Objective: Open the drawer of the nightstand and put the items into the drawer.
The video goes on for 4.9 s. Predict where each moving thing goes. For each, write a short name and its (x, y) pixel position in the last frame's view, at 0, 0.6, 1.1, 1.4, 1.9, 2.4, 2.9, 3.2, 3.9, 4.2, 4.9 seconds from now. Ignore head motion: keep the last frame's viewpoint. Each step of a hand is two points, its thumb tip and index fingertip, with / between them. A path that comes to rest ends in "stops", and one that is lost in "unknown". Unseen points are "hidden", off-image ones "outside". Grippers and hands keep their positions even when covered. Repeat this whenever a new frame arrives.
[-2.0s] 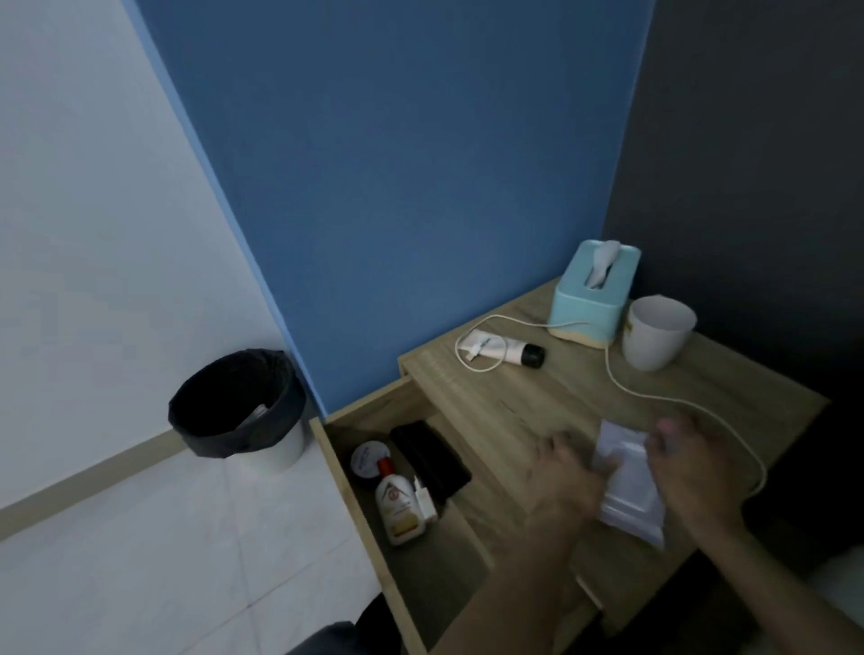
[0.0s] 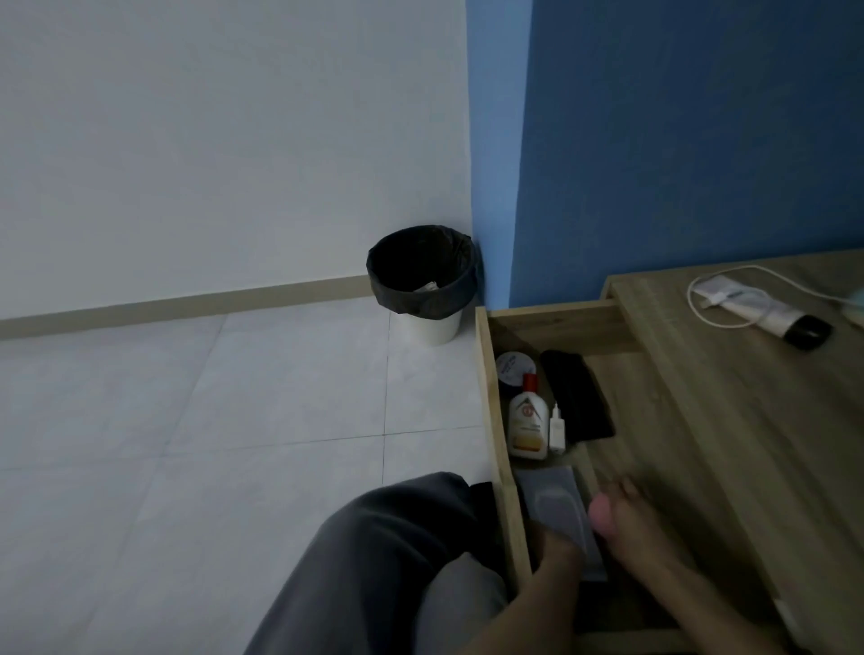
round pink compact: (602, 513) (629, 513) (652, 514) stops
white tube with black cap: (763, 311) (763, 311) (763, 311) (763, 311) (763, 311) (799, 328) (807, 359) (770, 388) (578, 410) (576, 405) (698, 419)
wooden nightstand drawer: (594, 466) (594, 466) (594, 466) (594, 466) (594, 466) (594, 466) (594, 466) (594, 466) (594, 466) (594, 466) (614, 432)

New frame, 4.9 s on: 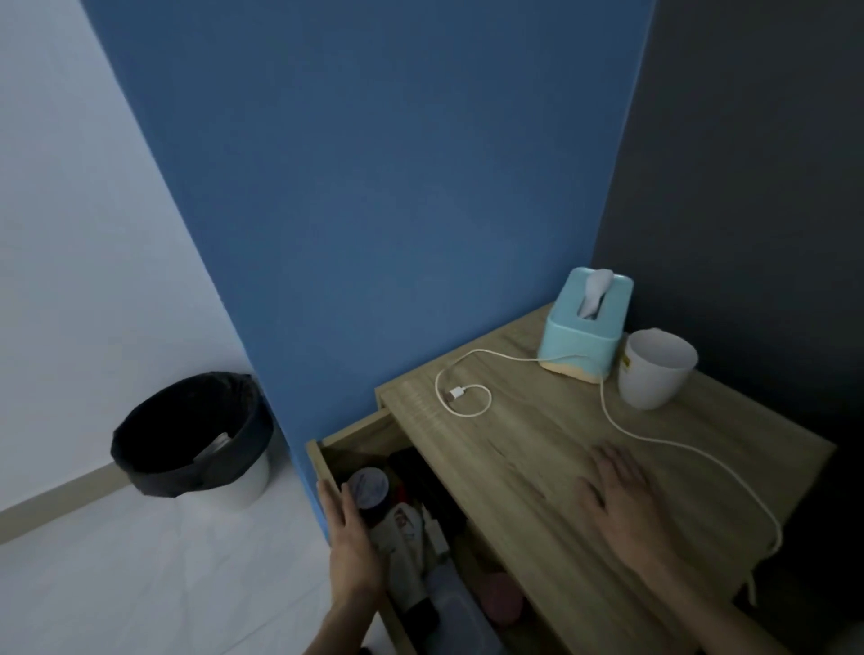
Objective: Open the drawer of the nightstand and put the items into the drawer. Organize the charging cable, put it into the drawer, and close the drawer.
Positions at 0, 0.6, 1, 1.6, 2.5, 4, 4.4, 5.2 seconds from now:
wooden nightstand drawer: (421, 554) (430, 536) (420, 522) hidden hidden hidden hidden hidden
left hand: (366, 536)/(338, 474) (409, 513)/(360, 456) (423, 461)/(399, 413) unknown
right hand: (583, 477)/(597, 458) (623, 462)/(632, 440) (650, 402)/(645, 401) unknown

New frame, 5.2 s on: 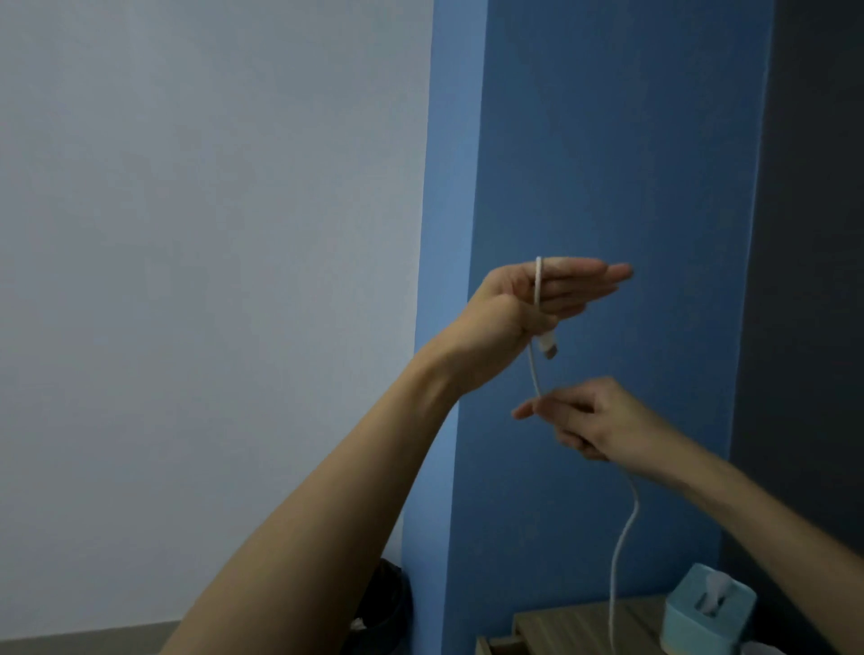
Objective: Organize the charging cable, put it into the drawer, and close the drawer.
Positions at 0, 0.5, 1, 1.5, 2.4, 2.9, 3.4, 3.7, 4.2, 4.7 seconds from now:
white charging cable: (540, 392) (587, 323) (529, 348) (567, 335) (544, 369) (531, 361) (542, 366) (566, 400) (547, 378) (566, 401)
left hand: (535, 347)/(598, 286) (594, 350)/(623, 361) (548, 334)/(587, 313) (584, 373)/(630, 337) (563, 368)/(588, 336) (544, 367)/(578, 358) (556, 406)/(600, 389) (575, 355)/(617, 385) (568, 337)/(603, 352) (569, 342)/(608, 363)
right hand: (529, 407)/(519, 420) (580, 291)/(582, 307) (533, 391)/(536, 410) (581, 290)/(573, 321) (564, 457)/(579, 486) (616, 451)/(620, 476) (641, 410)/(637, 425) (597, 414)/(584, 366) (612, 401)/(558, 363) (558, 369)/(553, 352)

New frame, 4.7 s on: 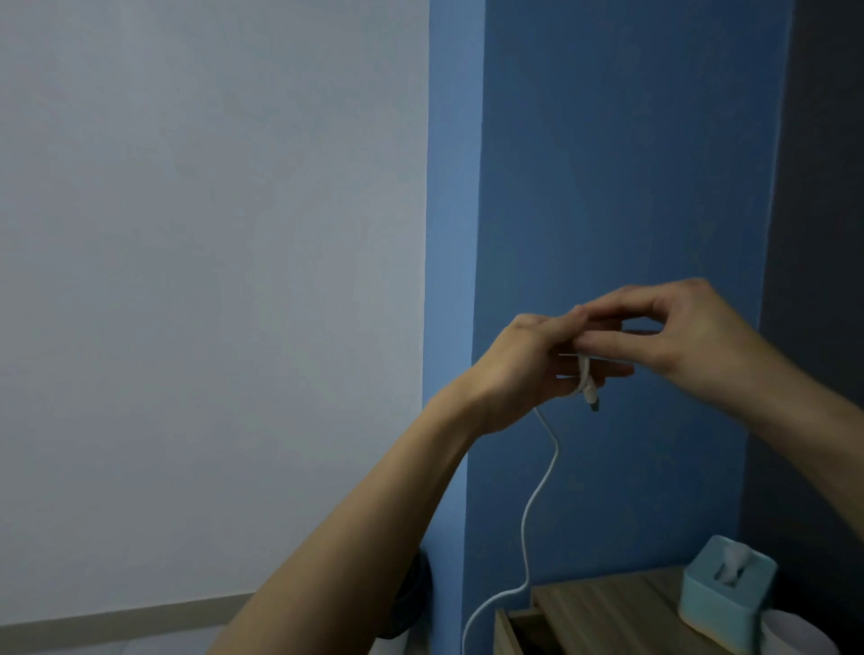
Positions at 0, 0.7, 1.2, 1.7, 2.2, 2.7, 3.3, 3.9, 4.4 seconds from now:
white charging cable: (581, 373) (555, 317) (543, 333) (569, 368) (582, 368) (591, 368) (583, 387) (578, 370) (537, 349)
left hand: (582, 312)/(624, 333) (533, 276)/(578, 266) (542, 292)/(615, 293) (561, 306)/(602, 331) (574, 305)/(608, 354) (582, 344)/(586, 359) (584, 357)/(565, 336) (589, 354)/(616, 292) (545, 383)/(588, 284)
right hand: (572, 340)/(566, 322) (565, 345)/(577, 321) (557, 357)/(562, 331) (566, 384)/(550, 385) (558, 386)/(558, 389) (579, 381)/(568, 391) (548, 424)/(554, 417) (578, 406)/(586, 387) (576, 420)/(559, 400)

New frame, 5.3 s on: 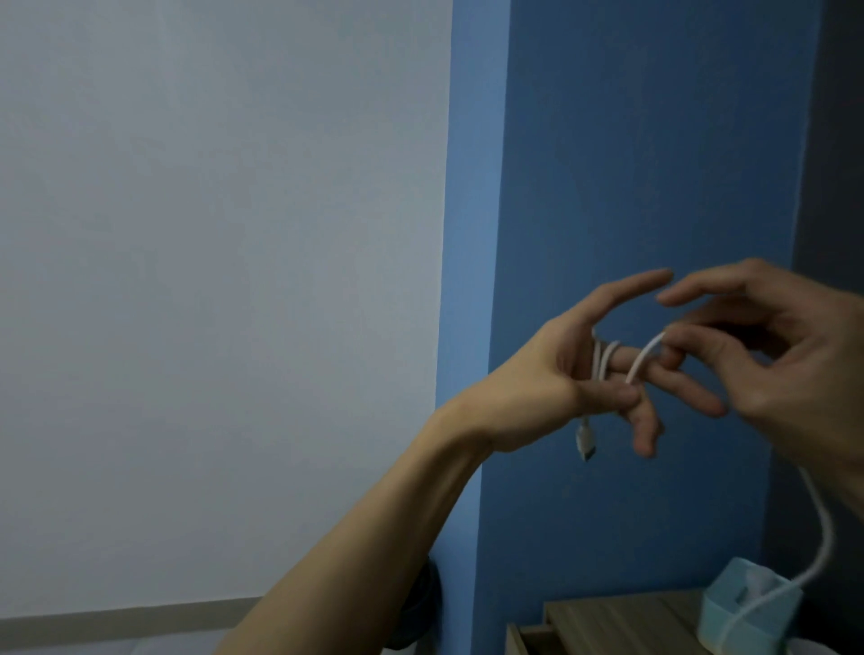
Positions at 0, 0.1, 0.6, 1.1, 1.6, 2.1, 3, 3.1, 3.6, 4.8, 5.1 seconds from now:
white charging cable: (607, 371) (607, 363) (623, 354) (621, 360) (573, 343) (633, 360) (581, 357) (595, 372) (611, 343) (598, 364) (586, 330)
left hand: (640, 395)/(684, 293) (637, 382)/(684, 294) (646, 361)/(704, 273) (661, 398)/(720, 303) (592, 362)/(626, 277) (664, 378)/(707, 276) (602, 365)/(615, 268) (607, 368)/(631, 276) (654, 376)/(664, 217) (634, 394)/(662, 254) (628, 343)/(621, 219)
right hand: (672, 319)/(663, 298) (669, 312)/(664, 300) (687, 340)/(611, 332) (616, 351)/(607, 348) (597, 423)/(574, 429) (670, 289)/(664, 274) (611, 412)/(634, 446) (620, 379)/(642, 398) (613, 341)/(623, 374) (612, 319)/(594, 341) (561, 423)/(572, 461)

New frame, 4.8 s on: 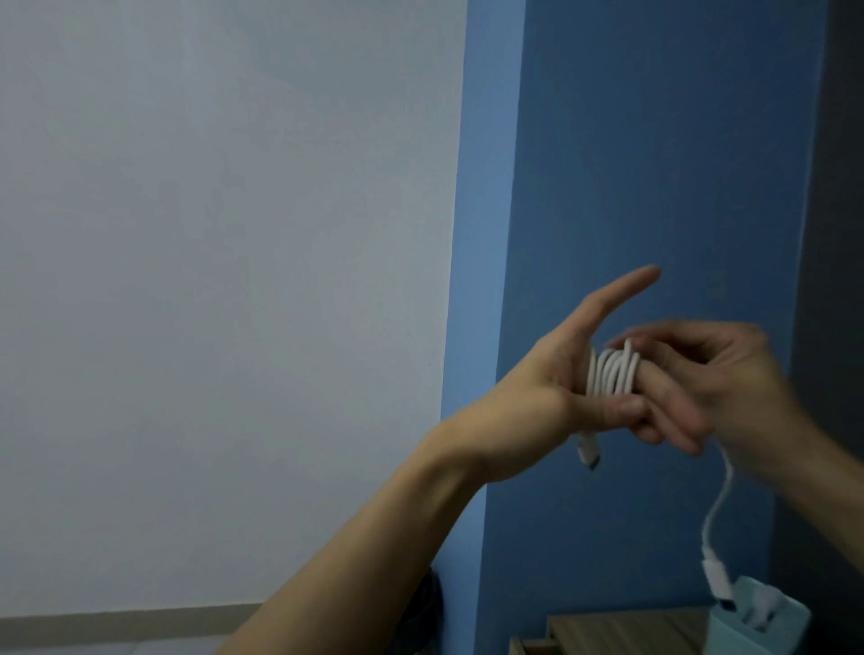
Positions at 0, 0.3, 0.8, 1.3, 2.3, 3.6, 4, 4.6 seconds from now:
white charging cable: (612, 374) (599, 342) (595, 412) (617, 410) (602, 408) (601, 388) (610, 381) (625, 394)
left hand: (646, 403)/(673, 272) (640, 355)/(634, 238) (616, 392)/(645, 325) (641, 417)/(681, 324) (604, 341)/(657, 335) (602, 344)/(593, 363) (606, 339)/(598, 366) (622, 352)/(625, 371)
right hand: (626, 331)/(607, 352) (573, 431)/(584, 467) (630, 415)/(635, 448) (646, 391)/(613, 394) (637, 404)/(597, 414) (681, 391)/(639, 400) (588, 389)/(621, 374) (653, 419)/(599, 386)

